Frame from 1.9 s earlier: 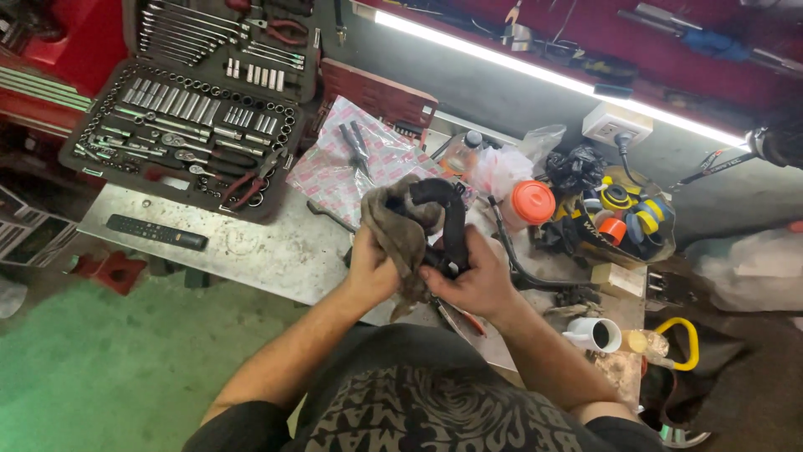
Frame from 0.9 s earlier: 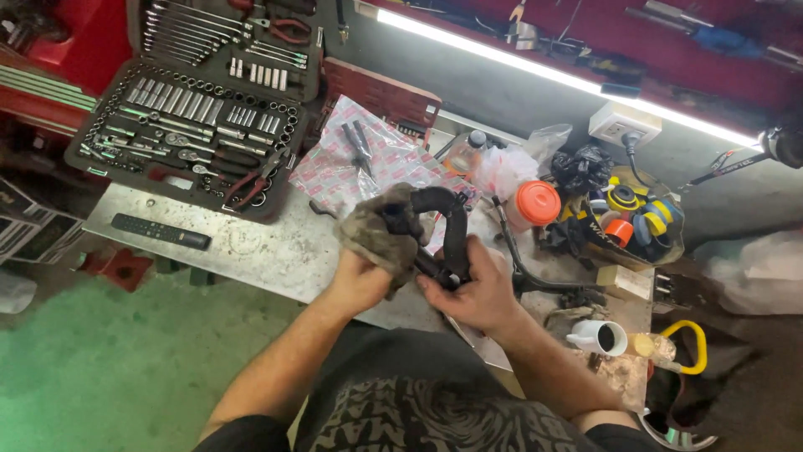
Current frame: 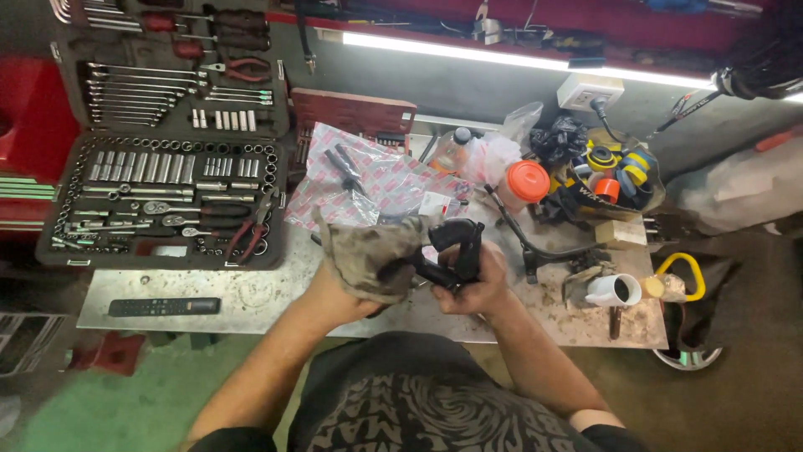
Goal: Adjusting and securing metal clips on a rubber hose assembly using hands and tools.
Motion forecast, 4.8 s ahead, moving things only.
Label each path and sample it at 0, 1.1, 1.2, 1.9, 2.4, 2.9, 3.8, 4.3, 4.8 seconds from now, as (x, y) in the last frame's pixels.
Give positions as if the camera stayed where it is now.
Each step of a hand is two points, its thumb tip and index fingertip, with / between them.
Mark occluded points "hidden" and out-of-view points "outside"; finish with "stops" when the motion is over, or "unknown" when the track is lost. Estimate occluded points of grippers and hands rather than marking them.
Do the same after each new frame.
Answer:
black branched rubber hose assembly: (462, 257) (442, 251) (447, 252) (438, 257) (450, 261) (512, 264) (585, 320) (656, 381) (666, 389)
dirty gray rag: (373, 257) (369, 263) (356, 246) (369, 237) (333, 212) (362, 265) (472, 294) (476, 289) (518, 289)
red-handled hose clamp pliers: (481, 306) (481, 306) (481, 306) (481, 306) (481, 306) (481, 306) (500, 313) (491, 319) (546, 318)
left hand: (412, 280)/(405, 259) (397, 240)/(392, 220) (394, 238)/(390, 215) (395, 249)/(400, 219) (330, 187)/(340, 189) (361, 280)/(351, 286) (468, 323)/(485, 295) (478, 307)/(479, 304) (533, 300)/(533, 300)
right hand: (433, 289)/(455, 268) (441, 288)/(441, 272) (446, 285)/(448, 268) (416, 287)/(435, 270) (431, 276)/(445, 263) (486, 276)/(509, 266) (564, 331)/(577, 319) (632, 388)/(644, 378) (638, 398)/(649, 389)

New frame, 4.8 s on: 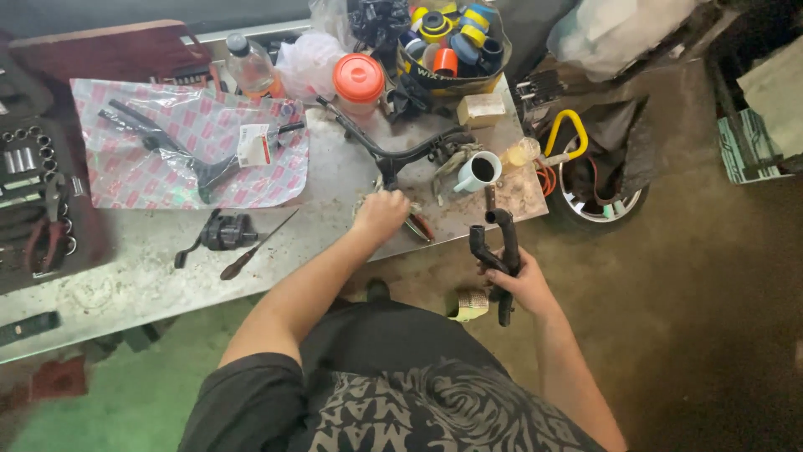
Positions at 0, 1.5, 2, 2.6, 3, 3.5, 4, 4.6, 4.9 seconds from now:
black branched rubber hose assembly: (503, 261) (350, 198) (306, 195) (198, 201) (193, 193) (213, 176) (192, 187) (156, 188) (142, 200)
dirty gray rag: (380, 203) (310, 244) (235, 278) (74, 243) outside outside outside stops
thin short black hose: (197, 241) (197, 241) (197, 241) (197, 241) (197, 241) (197, 241) (234, 231) (146, 210) (112, 208)
left hand: (399, 210)/(398, 209) (336, 257)/(332, 240) (300, 243)/(297, 220) (203, 242)/(199, 242) (125, 230)/(105, 181) (16, 199)/(16, 183) (197, 260)/(189, 249) (81, 223)/(75, 212) outside
right hand: (478, 278)/(491, 265) (329, 215)/(345, 200) (284, 211)/(303, 197) (185, 216)/(195, 197) (184, 216)/(192, 186) (199, 189)/(217, 168) (189, 191)/(195, 166) (150, 215)/(153, 178) (142, 221)/(146, 184)

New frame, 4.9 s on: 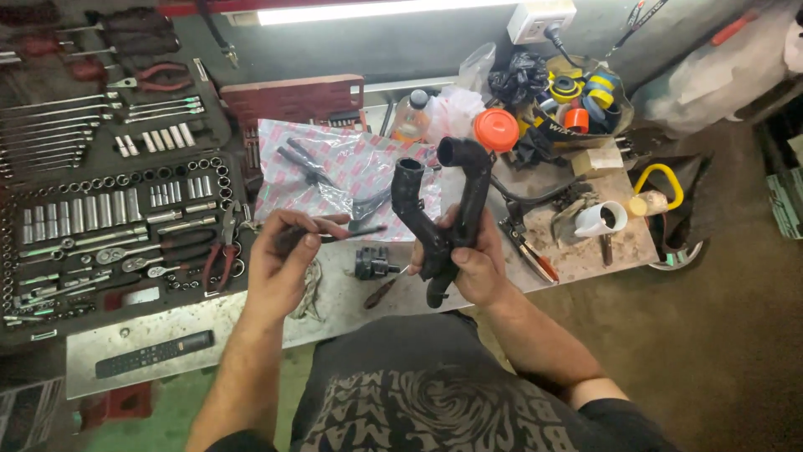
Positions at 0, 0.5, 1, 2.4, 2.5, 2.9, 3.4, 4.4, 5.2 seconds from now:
black branched rubber hose assembly: (445, 235) (440, 235) (453, 266) (425, 227) (419, 225) (442, 219) (453, 204) (466, 197) (490, 197)
thin short black hose: (330, 236) (369, 232) (387, 258) (362, 183) (362, 181) (393, 205) (334, 217) (352, 206) (332, 201)
left hand: (318, 232)/(320, 232) (405, 243)/(399, 216) (421, 267)/(430, 241) (392, 184)/(392, 180) (395, 180)/(389, 185) (412, 232)/(399, 203) (376, 232)/(377, 224) (392, 205)/(393, 190) (368, 188)/(361, 173)
right hand: (452, 253)/(444, 221) (453, 255)/(442, 237) (456, 298)/(426, 234) (448, 208)/(401, 227) (436, 212)/(394, 227) (455, 208)/(420, 222) (437, 205)/(438, 191) (444, 197)/(455, 191) (472, 188)/(477, 190)

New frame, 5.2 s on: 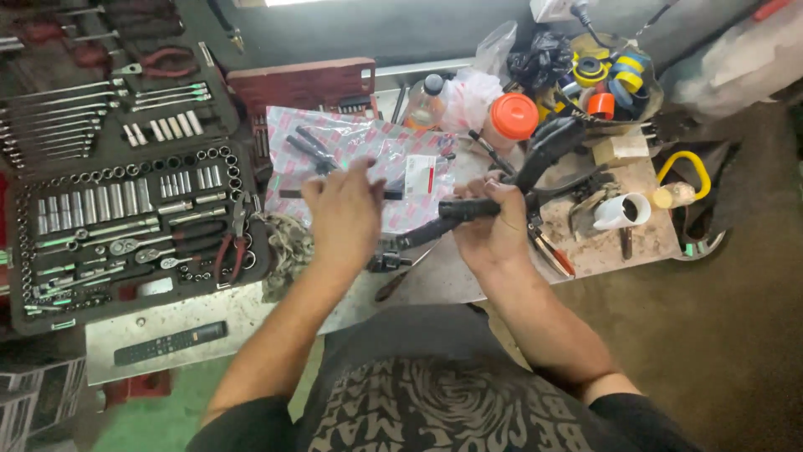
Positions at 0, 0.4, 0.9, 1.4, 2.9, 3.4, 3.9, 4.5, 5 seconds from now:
black branched rubber hose assembly: (508, 192) (527, 186) (534, 190) (514, 208) (446, 227) (439, 236) (437, 248) (438, 233) (435, 225)
thin short black hose: (341, 195) (359, 225) (386, 221) (397, 228) (377, 219) (374, 208) hidden hidden (378, 241)
left hand: (379, 181)/(372, 164) (380, 212)/(377, 205) (415, 224)/(411, 210) (423, 241)/(422, 229) (430, 227)/(427, 225) (435, 246)/(432, 246) (423, 242)/(425, 232) (413, 235)/(413, 232) (426, 258)/(414, 261)
right hand: (489, 183)/(495, 184) (517, 181)/(517, 181) (549, 194)/(527, 181) (524, 223)/(483, 176) (506, 187)/(428, 182) (497, 193)/(402, 191) (487, 198)/(409, 205) (490, 183)/(406, 194) (466, 177)/(410, 171)

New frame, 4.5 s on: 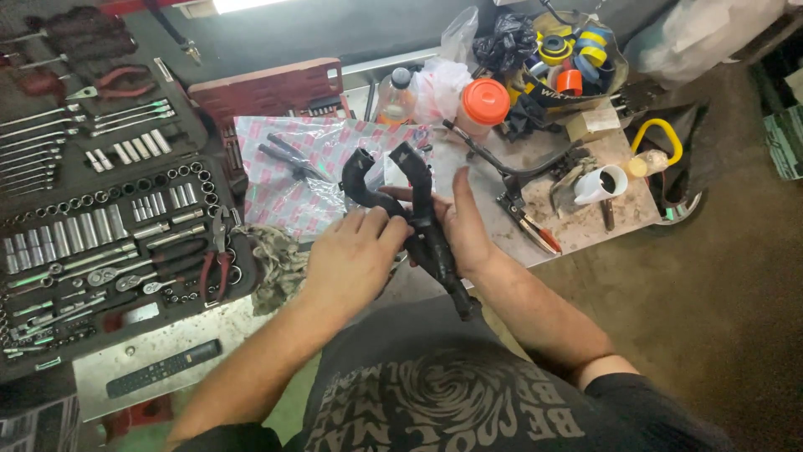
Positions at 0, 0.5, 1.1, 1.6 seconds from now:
black branched rubber hose assembly: (420, 229) (417, 222) (421, 192) (432, 186)
left hand: (395, 234)/(395, 231) (412, 256)/(400, 259) (405, 243)/(398, 251) (407, 236)/(398, 246)
right hand: (466, 174)/(385, 193) (442, 169)/(386, 169) (467, 155)/(404, 150) (481, 150)/(413, 160)

